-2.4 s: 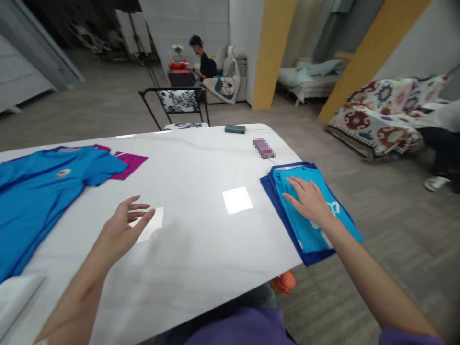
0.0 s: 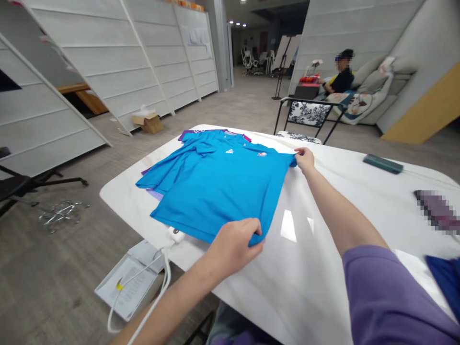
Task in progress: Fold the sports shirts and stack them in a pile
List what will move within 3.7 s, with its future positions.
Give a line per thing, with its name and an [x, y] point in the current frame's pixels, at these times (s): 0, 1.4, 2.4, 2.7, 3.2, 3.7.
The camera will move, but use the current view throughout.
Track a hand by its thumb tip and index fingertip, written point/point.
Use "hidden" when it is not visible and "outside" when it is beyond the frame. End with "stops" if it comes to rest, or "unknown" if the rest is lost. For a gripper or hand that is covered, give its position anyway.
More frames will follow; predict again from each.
blue sports shirt with chest logos: [226, 190] [306, 236] [320, 255] [320, 255] [301, 255] [283, 244]
left hand: [259, 240]/[257, 240] [296, 162]/[287, 155] [253, 285]/[254, 255] [235, 285]/[239, 257] [221, 275]/[219, 274] [219, 275]/[218, 276]
right hand: [296, 158]/[295, 152] [351, 177]/[361, 171] outside/[404, 328] outside/[409, 334] [256, 194]/[260, 193] [247, 174]/[248, 170]

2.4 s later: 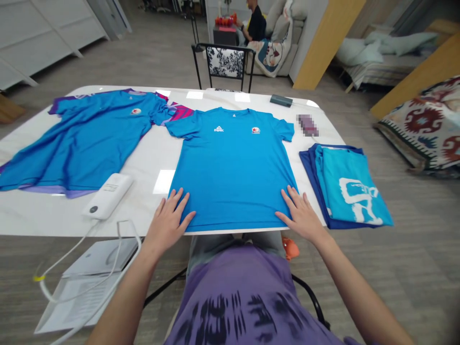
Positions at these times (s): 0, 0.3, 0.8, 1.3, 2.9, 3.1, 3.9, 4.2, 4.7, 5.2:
blue sports shirt with chest logos: [234, 170] [234, 170] [221, 175] [207, 174] [227, 156] [244, 163] [245, 161] [250, 172] [253, 167] [249, 172]
left hand: [192, 213]/[189, 194] [176, 219]/[175, 200] [160, 219]/[160, 220] [159, 221]/[159, 222] [210, 208]/[209, 206] [246, 220]/[245, 213] [240, 212]/[241, 183] [241, 213]/[241, 183] [246, 214]/[244, 184] [305, 219]/[306, 217]
right hand: [277, 212]/[282, 188] [278, 216]/[283, 190] [176, 144]/[183, 143] [168, 132]/[168, 128] [223, 84]/[222, 90] [252, 110]/[252, 113] [235, 106]/[241, 107] [253, 122]/[257, 121] [255, 123]/[260, 117] [288, 125]/[291, 123]

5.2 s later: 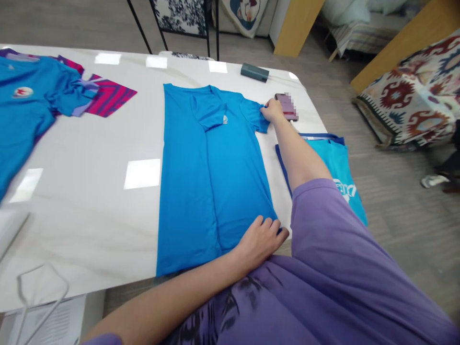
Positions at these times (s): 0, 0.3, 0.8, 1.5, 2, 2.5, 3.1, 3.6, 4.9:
blue sports shirt with chest logos: [214, 177] [213, 175] [192, 178] [194, 178] [194, 171] [194, 171] [197, 180] [190, 229] [201, 181]
left hand: [278, 236]/[280, 233] [275, 241]/[273, 238] [210, 253]/[219, 247] [198, 245]/[199, 215] [199, 247]/[199, 216] [180, 283]/[189, 252] [166, 271]/[193, 257] outside [173, 140]/[158, 140]
right hand: [263, 108]/[266, 106] [263, 99]/[265, 93] [203, 63]/[209, 60] [168, 113]/[171, 106] [189, 183]/[183, 155] [214, 272]/[203, 242] [232, 253]/[206, 253] [241, 311]/[207, 327] [212, 141]/[228, 138]

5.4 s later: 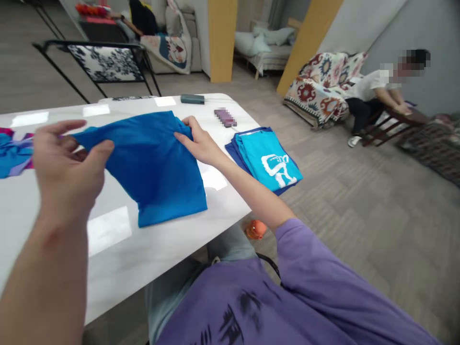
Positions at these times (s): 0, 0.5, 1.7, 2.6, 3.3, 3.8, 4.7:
blue sports shirt with chest logos: [158, 165] [269, 132] [276, 157] stops
blue sports shirt with chest logos: [11, 156] [11, 156] [11, 156] outside outside [159, 192] [174, 195]
right hand: [171, 132]/[177, 128] [325, 88]/[316, 84] [164, 183]/[164, 175] outside [68, 120]/[89, 117] [204, 130]/[208, 122] [183, 136]/[196, 122]

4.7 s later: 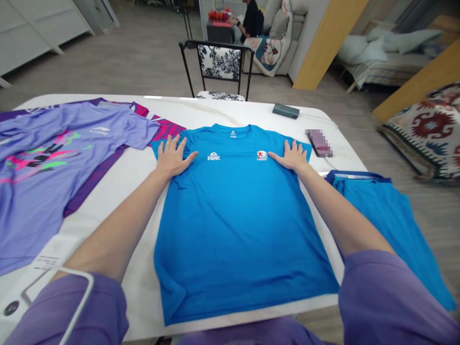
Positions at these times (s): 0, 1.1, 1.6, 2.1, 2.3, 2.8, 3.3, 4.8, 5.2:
blue sports shirt with chest logos: [241, 220] [237, 237] [237, 237] [237, 237] [237, 237] [237, 230] [236, 231] [253, 231] [256, 223]
left hand: [195, 154]/[186, 139] [190, 303]/[182, 263] [182, 306]/[173, 267] [183, 304]/[173, 267] [183, 305]/[173, 267] [179, 304]/[169, 266] [156, 311]/[142, 287] outside/[261, 342] [249, 296]/[254, 262]
right hand: [269, 154]/[286, 141] [288, 286]/[297, 248] [288, 287]/[296, 248] [288, 285]/[297, 248] [287, 287]/[296, 248] [295, 285]/[302, 245] [282, 281]/[286, 239] [250, 134]/[251, 134] [227, 134]/[225, 133]

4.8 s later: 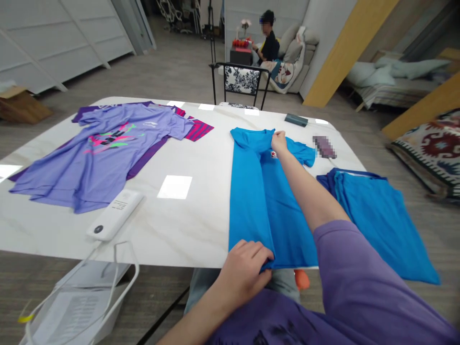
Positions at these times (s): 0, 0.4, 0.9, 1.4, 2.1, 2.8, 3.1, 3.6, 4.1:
blue sports shirt with chest logos: [267, 199] [270, 197] [261, 196] [264, 200] [265, 210] [269, 203] [259, 198] [253, 196] [253, 198]
left hand: [271, 271]/[273, 264] [263, 244]/[268, 219] [254, 248]/[259, 215] [249, 248]/[258, 220] [342, 284]/[344, 266] [311, 263]/[324, 266] [285, 262]/[294, 261] [261, 250]/[258, 245] [259, 251]/[266, 243]
right hand: [268, 131]/[267, 133] [249, 131]/[247, 131] [236, 128]/[237, 127] [236, 132]/[238, 128] [310, 152]/[310, 150] [303, 135]/[301, 134] [270, 124]/[268, 119] [250, 149]/[256, 148] [272, 137]/[272, 137]

